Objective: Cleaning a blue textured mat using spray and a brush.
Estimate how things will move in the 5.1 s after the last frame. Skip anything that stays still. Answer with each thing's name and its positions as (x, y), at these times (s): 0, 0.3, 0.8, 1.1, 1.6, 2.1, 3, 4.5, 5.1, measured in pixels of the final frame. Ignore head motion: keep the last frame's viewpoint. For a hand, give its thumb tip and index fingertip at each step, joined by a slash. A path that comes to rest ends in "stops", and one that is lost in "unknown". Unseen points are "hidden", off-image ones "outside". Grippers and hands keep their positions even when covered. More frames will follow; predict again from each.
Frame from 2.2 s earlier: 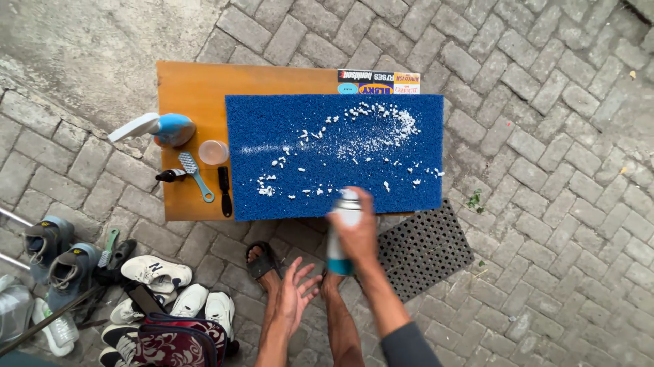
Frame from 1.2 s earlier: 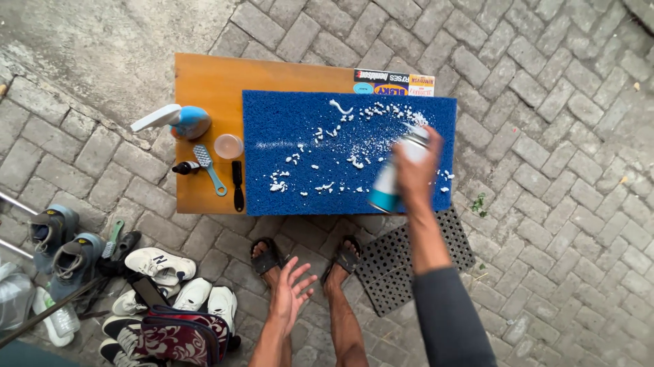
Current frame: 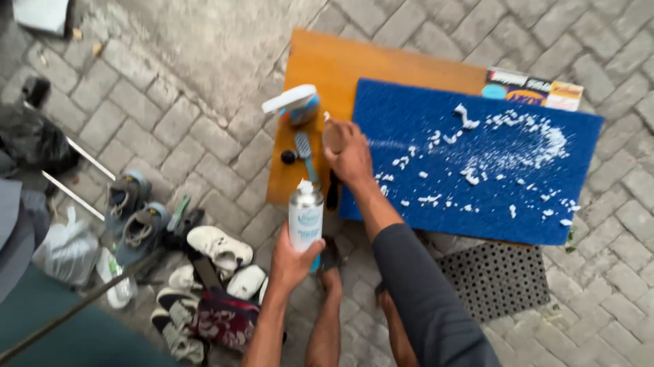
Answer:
white and teal aerosol can: (306, 224) (303, 223) (325, 233) (329, 237) (355, 245) (358, 245) (364, 89) (400, 89) (400, 89)
clear plastic cap: (333, 138) (384, 168) (381, 181) (376, 161) (368, 207) (376, 217) (368, 71) (421, 76) (421, 76)
light blue scrub brush: (306, 154) (306, 154) (306, 154) (306, 154) (306, 154) (306, 154) (306, 154) (558, 253) (584, 207)
blue textured mat: (470, 161) (470, 161) (470, 161) (470, 161) (470, 161) (470, 161) (470, 161) (470, 161) (463, 148)
left hand: (321, 244)/(305, 225) (322, 241)/(306, 222) (336, 252)/(323, 234) (338, 255)/(324, 235) (356, 263)/(338, 231) (354, 267)/(339, 230) (369, 105)/(350, 73) (359, 230)/(358, 227) (346, 199)/(337, 187)
right hand: (324, 156)/(330, 125) (377, 164)/(399, 136) (366, 165)/(401, 142) (373, 163)/(383, 152) (368, 212)/(360, 194) (368, 219)/(370, 200) (317, 188)/(322, 185) (552, 254)/(545, 252) (577, 219)/(567, 216)

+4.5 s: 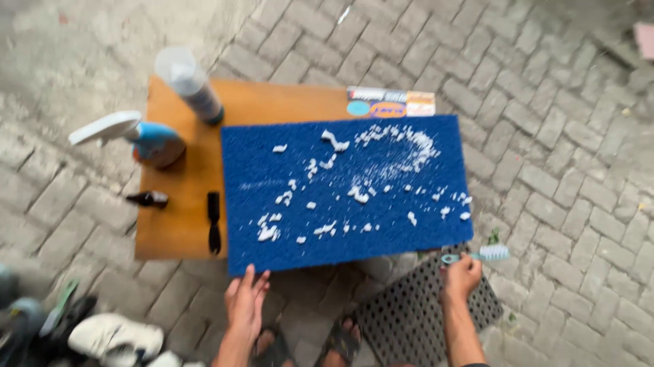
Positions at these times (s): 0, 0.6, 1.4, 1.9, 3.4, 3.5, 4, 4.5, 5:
light blue scrub brush: (478, 255) (489, 210) (354, 228) (350, 222) (263, 246) (292, 208) (266, 228) (250, 261) (266, 209)
blue textured mat: (345, 193) (351, 169) stops
left hand: (251, 268)/(253, 266) (247, 241)/(239, 230) (245, 221)/(233, 196) (245, 227)/(236, 200) (238, 234)/(230, 205) (237, 234)/(230, 205) (236, 236)/(228, 205) (235, 244)/(230, 210) (235, 247)/(230, 211)
right hand: (466, 254)/(459, 254) (482, 215)/(473, 215) (366, 239)/(364, 221) (337, 237)/(339, 220) (273, 262)/(261, 255) (287, 232)/(278, 223) (274, 245)/(264, 239) (276, 251)/(259, 246) (271, 229)/(260, 226)

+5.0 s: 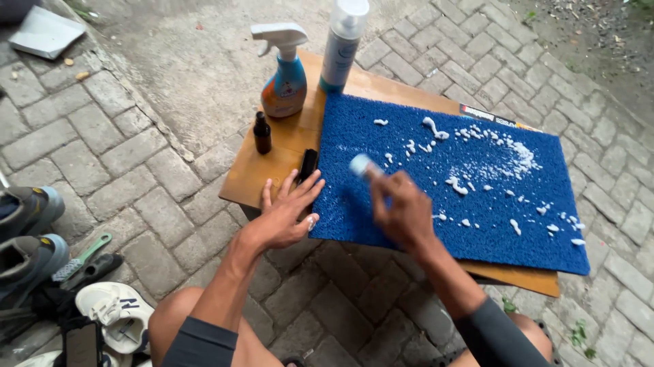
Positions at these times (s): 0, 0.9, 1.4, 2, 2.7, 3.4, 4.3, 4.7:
light blue scrub brush: (368, 171) (361, 186) (350, 190) (358, 192) (332, 225) (387, 173) (372, 152) (368, 188)
right hand: (368, 191)/(359, 183) (374, 201)/(363, 185) (349, 211)/(340, 194) (358, 211)/(348, 195) (362, 209)/(357, 207) (378, 202)/(369, 194) (363, 181)/(362, 180) (378, 201)/(372, 190)

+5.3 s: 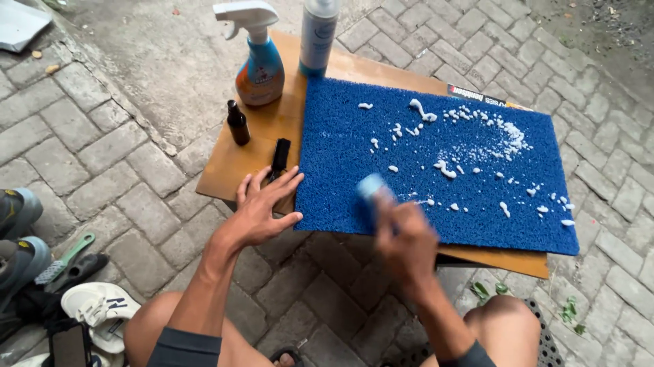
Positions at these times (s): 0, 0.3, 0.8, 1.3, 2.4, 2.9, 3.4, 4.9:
light blue scrub brush: (377, 193) (360, 204) (377, 174) (325, 207) (331, 194) (364, 148) (375, 199) (440, 237)
right hand: (383, 210)/(380, 196) (369, 217)/(365, 200) (371, 204)/(358, 192) (352, 211)/(331, 202) (358, 195)/(348, 180) (355, 171)/(352, 168) (389, 204)/(389, 203) (430, 250)/(433, 238)

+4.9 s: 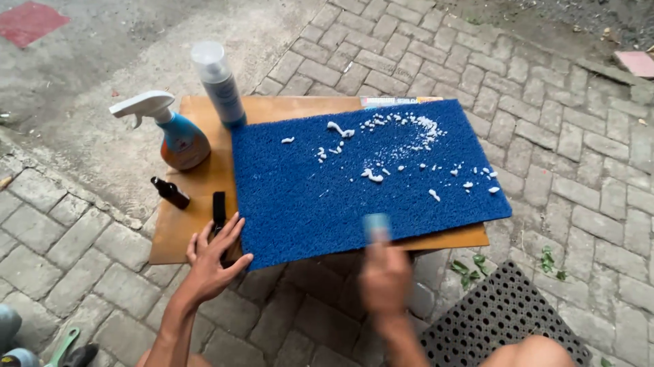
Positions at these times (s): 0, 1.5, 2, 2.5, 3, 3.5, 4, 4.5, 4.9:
light blue scrub brush: (378, 233) (271, 265) (319, 196) (295, 176) (264, 174) (256, 188) (284, 143) (246, 189) (255, 152)
right hand: (372, 249)/(372, 237) (307, 259)/(293, 244) (324, 212)/(309, 204) (307, 192)/(297, 193) (275, 188)/(263, 184) (272, 187)/(261, 182) (280, 167)/(271, 163) (265, 192)/(251, 187) (265, 168)/(250, 163)

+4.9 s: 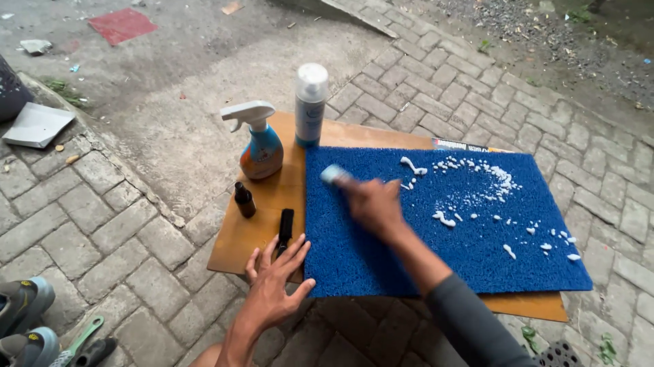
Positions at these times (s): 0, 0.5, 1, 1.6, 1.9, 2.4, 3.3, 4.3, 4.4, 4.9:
light blue scrub brush: (338, 178) (422, 172) (401, 189) (357, 209) (321, 236) (366, 201) (394, 203) (324, 215) (372, 164) (355, 152)
right hand: (346, 197)/(330, 189) (418, 188)/(414, 177) (394, 209)/(384, 200) (372, 224)/(356, 215) (348, 238)/(328, 228) (369, 218)/(355, 210) (396, 221)/(386, 210) (345, 223)/(328, 210) (373, 184)/(361, 173) (348, 167)/(341, 161)

